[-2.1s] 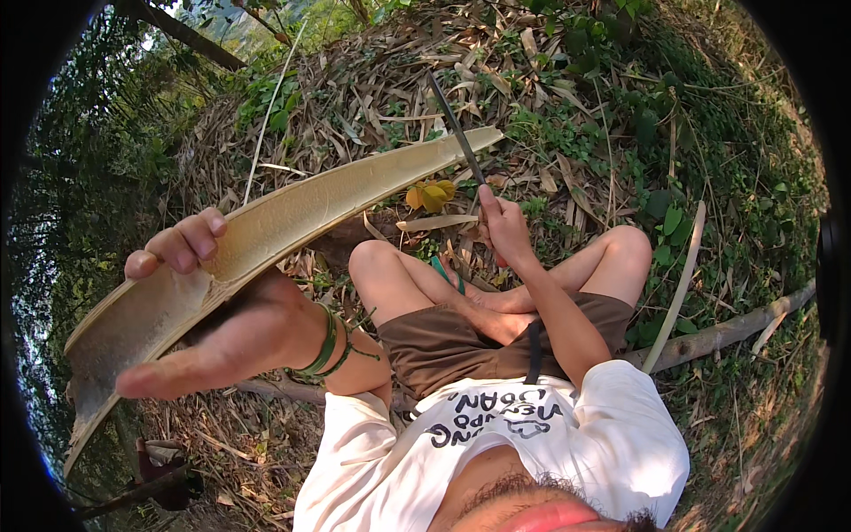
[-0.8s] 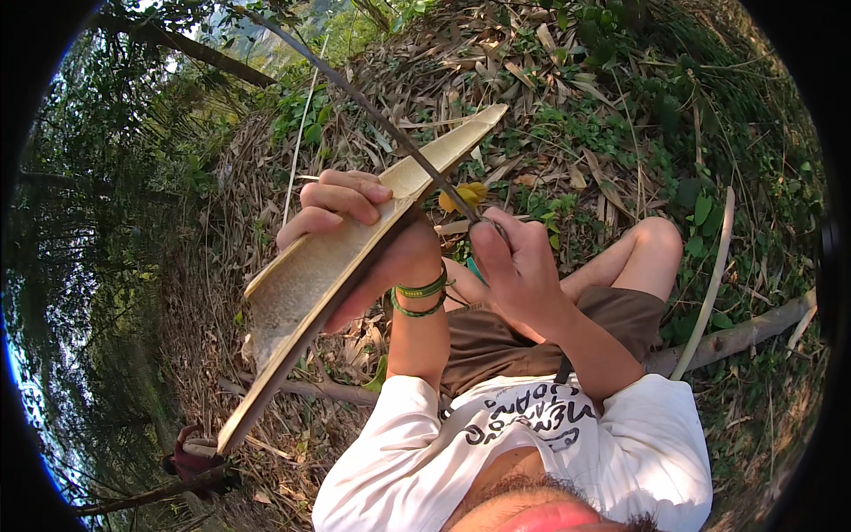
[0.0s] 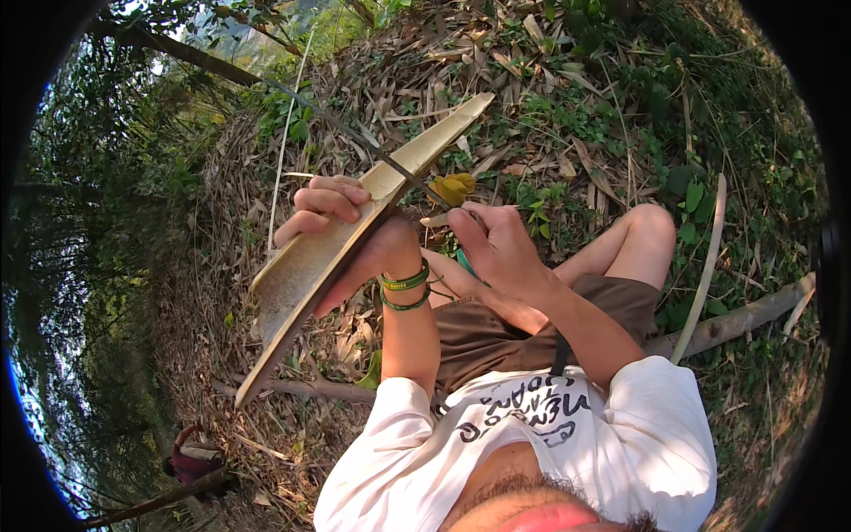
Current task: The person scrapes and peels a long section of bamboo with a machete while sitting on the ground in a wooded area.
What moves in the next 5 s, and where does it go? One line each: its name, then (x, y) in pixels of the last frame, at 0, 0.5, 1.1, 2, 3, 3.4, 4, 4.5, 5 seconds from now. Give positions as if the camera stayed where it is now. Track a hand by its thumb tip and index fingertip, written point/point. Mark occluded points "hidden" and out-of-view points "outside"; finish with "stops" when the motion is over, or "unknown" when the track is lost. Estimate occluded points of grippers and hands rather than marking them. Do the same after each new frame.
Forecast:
long split bamboo section: (362, 215) (377, 218) (367, 192) (325, 215) (306, 183) (305, 198) (294, 189) (283, 172) (270, 157)
machete with wooden handle: (379, 154) (368, 174) (484, 126) (432, 141) (412, 146) (406, 147) (449, 148) (502, 137) (522, 144)
left hand: (321, 334)/(316, 219) (331, 344)/(335, 230) (317, 317)/(316, 208) (207, 449)/(208, 284) (157, 391)/(164, 232) (172, 403)/(173, 254) (165, 363)/(176, 232) (145, 342)/(161, 217) (112, 295)/(150, 194)
right hand: (442, 219)/(469, 241) (450, 226)/(478, 245) (503, 153)/(522, 182) (473, 193)/(489, 223) (468, 185)/(488, 213) (463, 189)/(481, 214) (483, 181)/(493, 201) (513, 155)/(525, 182) (529, 156)/(538, 184)

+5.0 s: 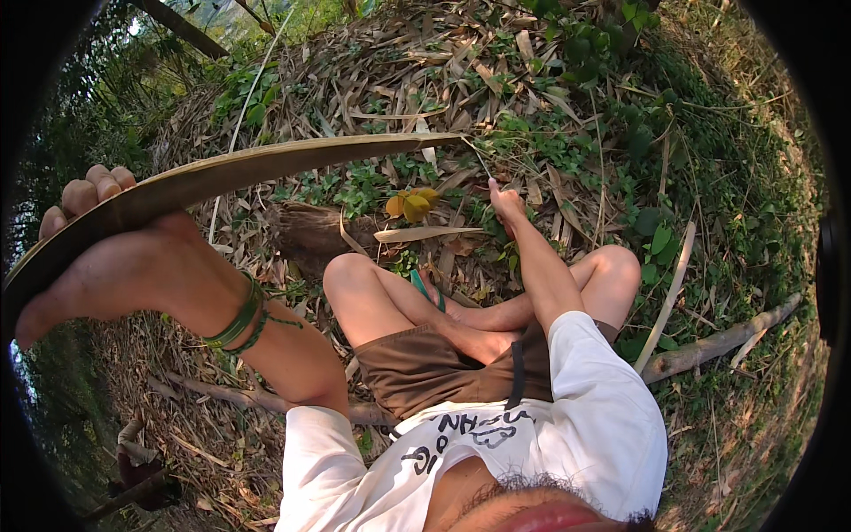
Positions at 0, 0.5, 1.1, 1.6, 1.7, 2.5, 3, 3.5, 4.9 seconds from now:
long split bamboo section: (213, 176) (212, 147) (107, 288) (99, 238) (100, 229) (134, 199) (109, 188) (97, 206) (110, 188)
machete with wooden handle: (484, 168) (493, 164) (487, 178) (444, 158) (449, 173) (443, 175) (488, 186) (477, 183) (483, 292)
left hand: (40, 358)/(70, 220) (27, 314)/(74, 182) unknown
right hand: (489, 180)/(495, 210) (495, 174)/(498, 199) (492, 203)/(490, 233) (459, 202)/(453, 230) (460, 205)/(469, 230) (452, 203)/(456, 225) (493, 204)/(492, 234) (483, 203)/(496, 225) unknown

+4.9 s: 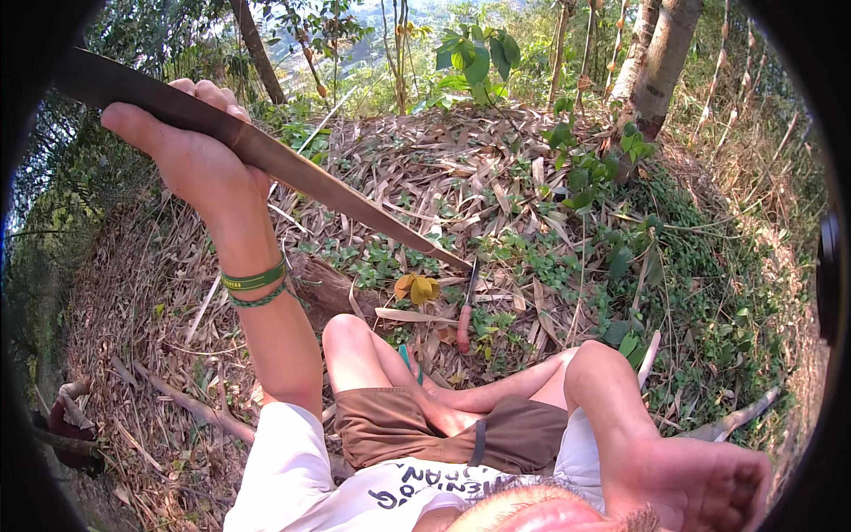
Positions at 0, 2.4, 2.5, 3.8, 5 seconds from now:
long split bamboo section: (273, 157) (287, 187) (284, 190) (319, 271) (297, 247)
machete with wooden handle: (469, 298) (476, 291) (472, 291) (449, 259) (443, 270)
left hand: (102, 141)/(192, 100) (118, 110)/(150, 121) (105, 121)/(149, 124) (87, 418)/(144, 274) (87, 364)/(143, 237)

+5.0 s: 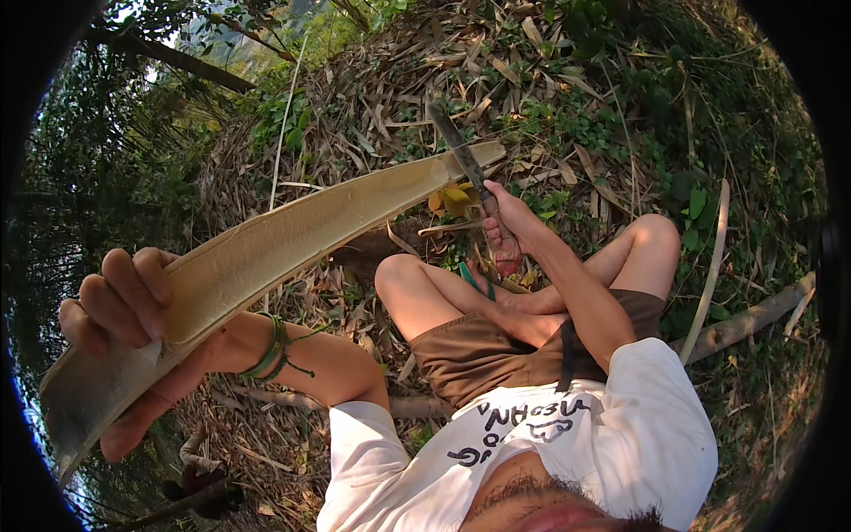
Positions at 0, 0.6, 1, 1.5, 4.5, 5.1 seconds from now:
long split bamboo section: (259, 253) (226, 170) (231, 170) (254, 203) (404, 51) outside
machete with wooden handle: (472, 170) (465, 154) (454, 156) (420, 165) (546, 40) (715, 23)
left hand: (142, 474)/(109, 363) (57, 379)/(59, 239) (45, 365)/(53, 227) (82, 449)/(63, 299) unknown
right hand: (488, 184)/(488, 217) (480, 166)/(478, 201) (476, 170)/(473, 204) (457, 230)/(479, 223) (441, 83)/(466, 93) outside

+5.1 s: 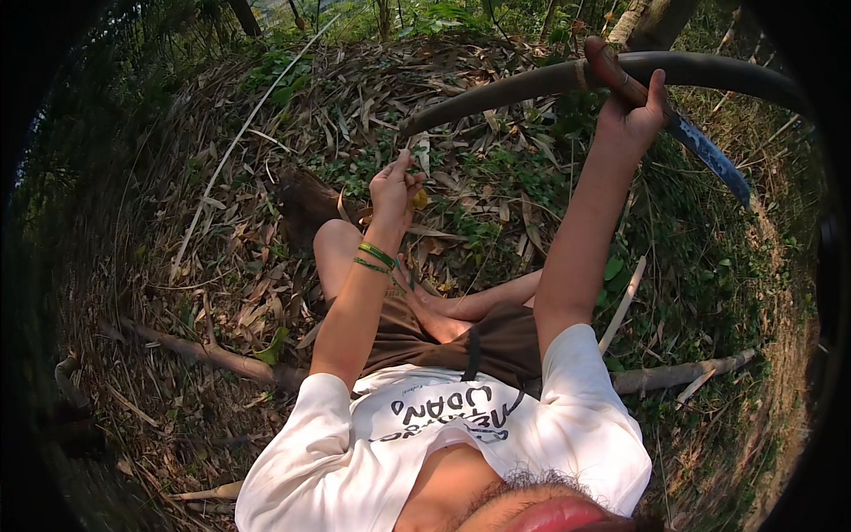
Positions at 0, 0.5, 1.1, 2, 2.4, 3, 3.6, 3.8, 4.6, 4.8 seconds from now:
long split bamboo section: (598, 72) (516, 99) (360, 68) (366, 96) (329, 100) (369, 92) (322, 74) (317, 93) (301, 124) (284, 152)
machete with wooden handle: (675, 125) (623, 146) (528, 198) (378, 157) (357, 152) (450, 186) (439, 207) (407, 170) (457, 210) (410, 182)
left hand: (405, 152)/(414, 160) (332, 102)/(359, 120) (274, 4)/(272, 15) (275, 54)/(255, 29) (231, 69)/(218, 49) (291, 67)/(267, 42) outside (179, 14)/outside (89, 158)/(145, 54) (100, 198)/(136, 89)
right hand: (661, 78)/(652, 70) (619, 108)/(600, 88) (497, 194)/(496, 198) (399, 201)/(412, 215) (387, 202)/(393, 208) (443, 221)/(447, 230) (439, 240)/(449, 249) (418, 222)/(429, 231) (455, 238)/(456, 243) (433, 228)/(436, 233)

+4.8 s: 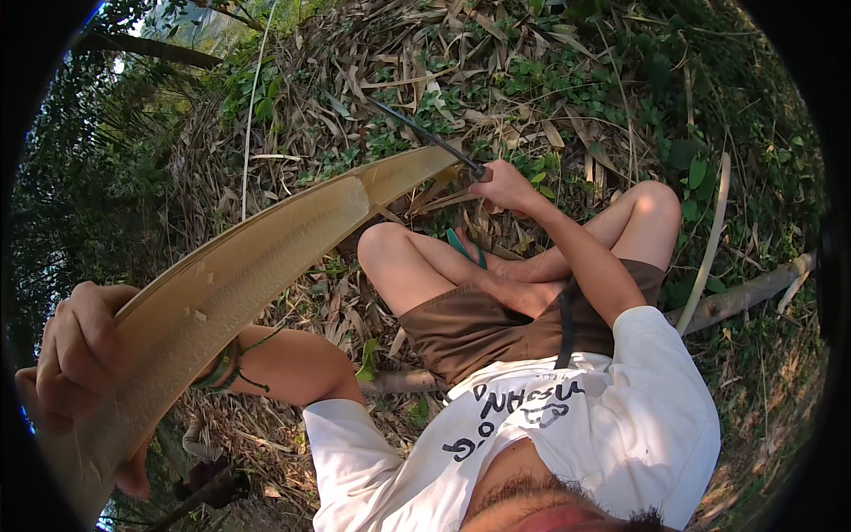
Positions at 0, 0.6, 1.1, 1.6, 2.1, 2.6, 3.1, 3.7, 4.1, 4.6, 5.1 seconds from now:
long split bamboo section: (239, 273) (244, 258) (222, 197) (232, 164) (228, 158) (224, 138) (213, 131) (235, 83) (218, 94) (227, 79) (199, 78)
machete with wooden handle: (439, 142) (494, 146) (494, 141) (483, 146) (488, 138) (451, 119) (490, 143) (516, 149) (510, 156) (506, 154) (480, 132)
left hand: (134, 479)/(75, 413) (133, 486)/(85, 429) (44, 334)/(47, 303) (42, 260)/(49, 247) (42, 252)/(51, 247) (38, 175)/(48, 162) unknown
right hand: (487, 187)/(493, 190) (508, 184)/(518, 189) (505, 173)/(509, 179) (496, 181)/(503, 188) (501, 181)/(508, 183) (462, 163)/(474, 170) (493, 186)/(500, 194) (504, 178)/(511, 185) (503, 175)/(506, 186) (500, 164)/(502, 187) (472, 156)/(483, 167)

